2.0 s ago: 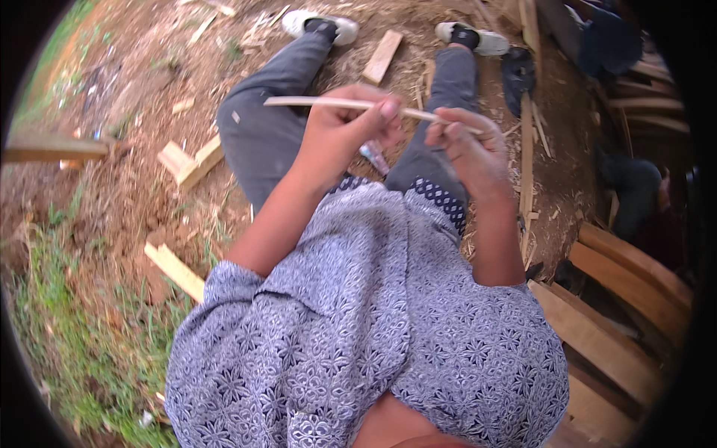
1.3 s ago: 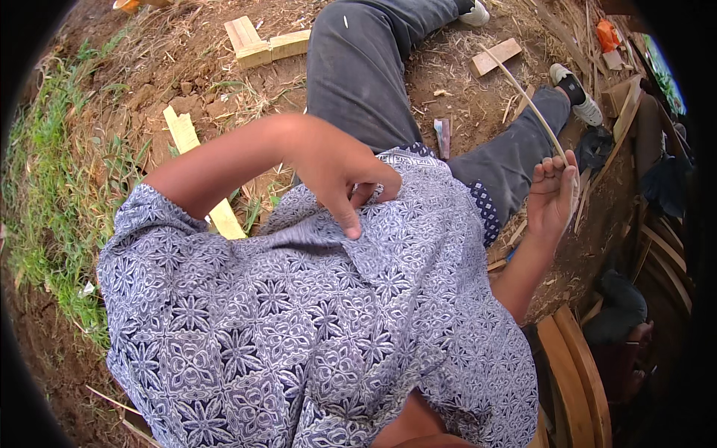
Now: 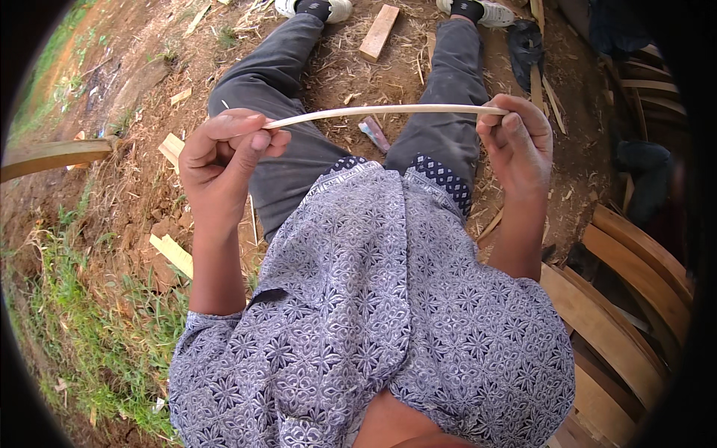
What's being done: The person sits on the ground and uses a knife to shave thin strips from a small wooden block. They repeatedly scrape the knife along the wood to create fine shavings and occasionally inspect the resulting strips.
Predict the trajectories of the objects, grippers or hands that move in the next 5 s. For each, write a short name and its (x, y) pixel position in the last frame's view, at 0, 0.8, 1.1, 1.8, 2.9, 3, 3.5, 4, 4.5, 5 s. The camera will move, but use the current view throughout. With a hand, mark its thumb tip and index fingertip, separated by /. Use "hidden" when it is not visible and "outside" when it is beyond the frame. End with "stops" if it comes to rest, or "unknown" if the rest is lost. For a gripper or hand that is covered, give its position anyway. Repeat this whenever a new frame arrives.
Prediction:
thin pale wooden stick: (381, 109) (342, 118) (335, 123) (336, 109) (349, 57) (356, 57) (379, 78) (396, 96) (410, 111) (406, 108)
second thin wooden stick: (253, 220) (253, 220) (253, 220) (253, 220) (253, 220) (253, 220) (253, 220) (253, 220) (253, 220) (251, 198)
left hand: (258, 136)/(257, 118) (389, 117)/(393, 104) (397, 121)/(402, 104) (375, 114)/(381, 99) (342, 63)/(372, 63) (338, 60)/(379, 61) (371, 66)/(388, 50) (396, 78)/(406, 64) (341, 138)/(343, 139) (256, 201)/(249, 201)
right hand: (510, 117)/(492, 90) (462, 110)/(446, 95) (459, 107)/(440, 102) (454, 97)/(452, 137) (406, 99)/(387, 105) (416, 84)/(397, 75) (409, 57)/(385, 49) (407, 73)/(380, 64) (431, 81)/(404, 101) (408, 99)/(399, 99)

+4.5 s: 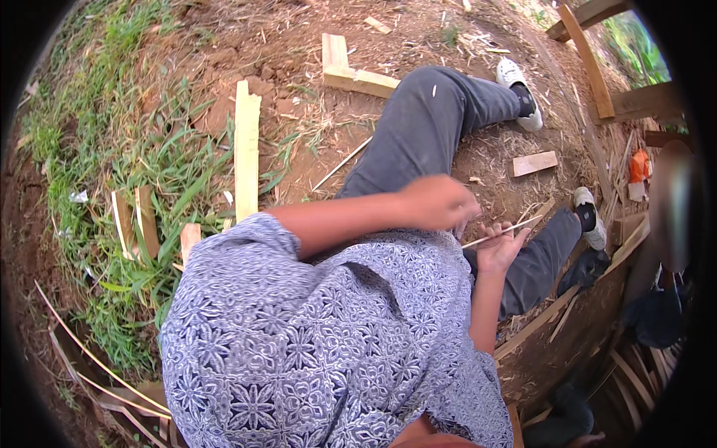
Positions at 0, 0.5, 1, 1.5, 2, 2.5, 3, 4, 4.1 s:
thin pale wooden stick: (501, 233) (495, 224) (524, 222) (552, 225) (527, 220) (518, 215) (521, 219) (530, 197) (531, 199)
second thin wooden stick: (342, 165) (348, 154) (385, 101) (542, 218) (536, 228) (528, 222) (531, 227) (542, 212) (542, 215)
left hand: (473, 210)/(466, 208) (347, 159)/(341, 152) (360, 106)/(369, 99) (538, 192)/(533, 189) (551, 207)/(545, 203) (539, 203)/(539, 197) (539, 210)/(538, 204) (531, 182)/(531, 180) (531, 184)/(532, 182)
right hand: (531, 232)/(506, 224) (503, 222)/(497, 214) (524, 226)/(528, 211) (544, 240)/(550, 215) (520, 234)/(521, 215) (513, 227)/(511, 213) (511, 231)/(509, 219) (538, 245)/(536, 236) (538, 245)/(537, 236)

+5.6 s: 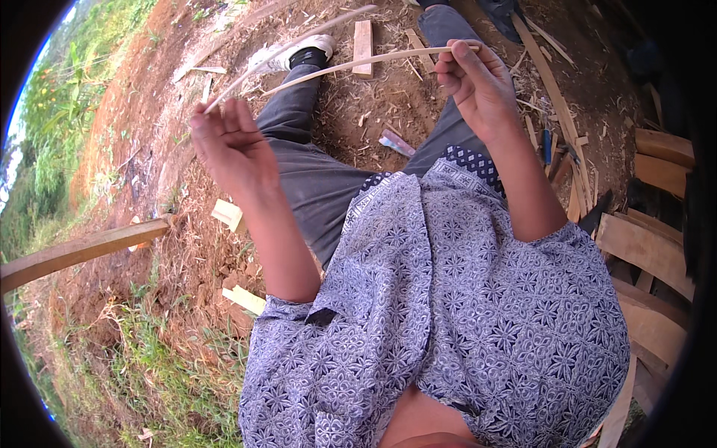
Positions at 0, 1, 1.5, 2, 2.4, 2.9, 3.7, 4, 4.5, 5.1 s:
thin pale wooden stick: (370, 59) (334, 80) (343, 91) (417, 86) (420, 83) (408, 89) (315, 102) (249, 121) (227, 267) (258, 266)
second thin wooden stick: (280, 49) (348, 98) (342, 95) (413, 87) (418, 84) (406, 90) (314, 103) (248, 122) (227, 268) (260, 265)
hand saw with red handle: (595, 214) (595, 214) (595, 214) (595, 214) (595, 214) (595, 214) (595, 214) (596, 232) (584, 213) (551, 76)
left hand: (191, 124)/(204, 109) (255, 99)/(265, 81) (287, 73)/(298, 61) unknown
right hand: (465, 49)/(452, 46) (426, 81)/(416, 70) (407, 123)/(396, 121) (429, 113)/(421, 114) (435, 111)/(429, 113) (421, 118)/(416, 119) (553, 211)/(552, 216) (546, 241)/(559, 247) (563, 248)/(570, 255) (569, 86)/(576, 89)

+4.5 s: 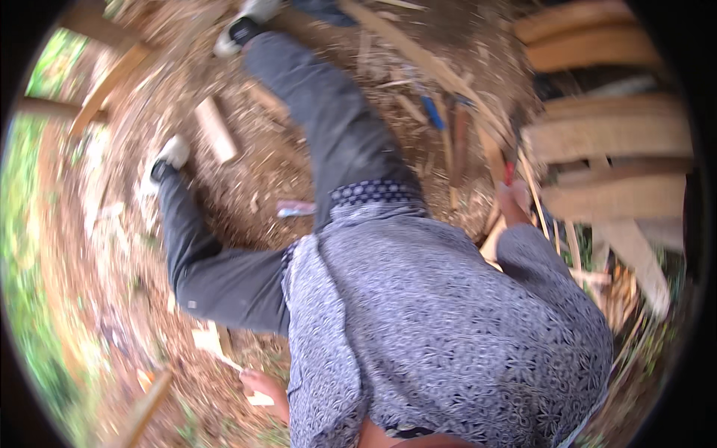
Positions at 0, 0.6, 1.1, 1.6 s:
thin pale wooden stick: (233, 365) (256, 352) (266, 346) (263, 347)
second thin wooden stick: (233, 366) (258, 350) (267, 345) (263, 346)
hand saw with red handle: (511, 155) (418, 58) (395, 41) (446, 78)
left hand: (245, 362)/(243, 363) (279, 360)/(268, 360) (293, 348)/(283, 353) (289, 351)/(277, 354)
right hand: (508, 187)/(518, 188) (442, 51)/(450, 48) (423, 38)/(430, 34) (463, 66)/(462, 73)

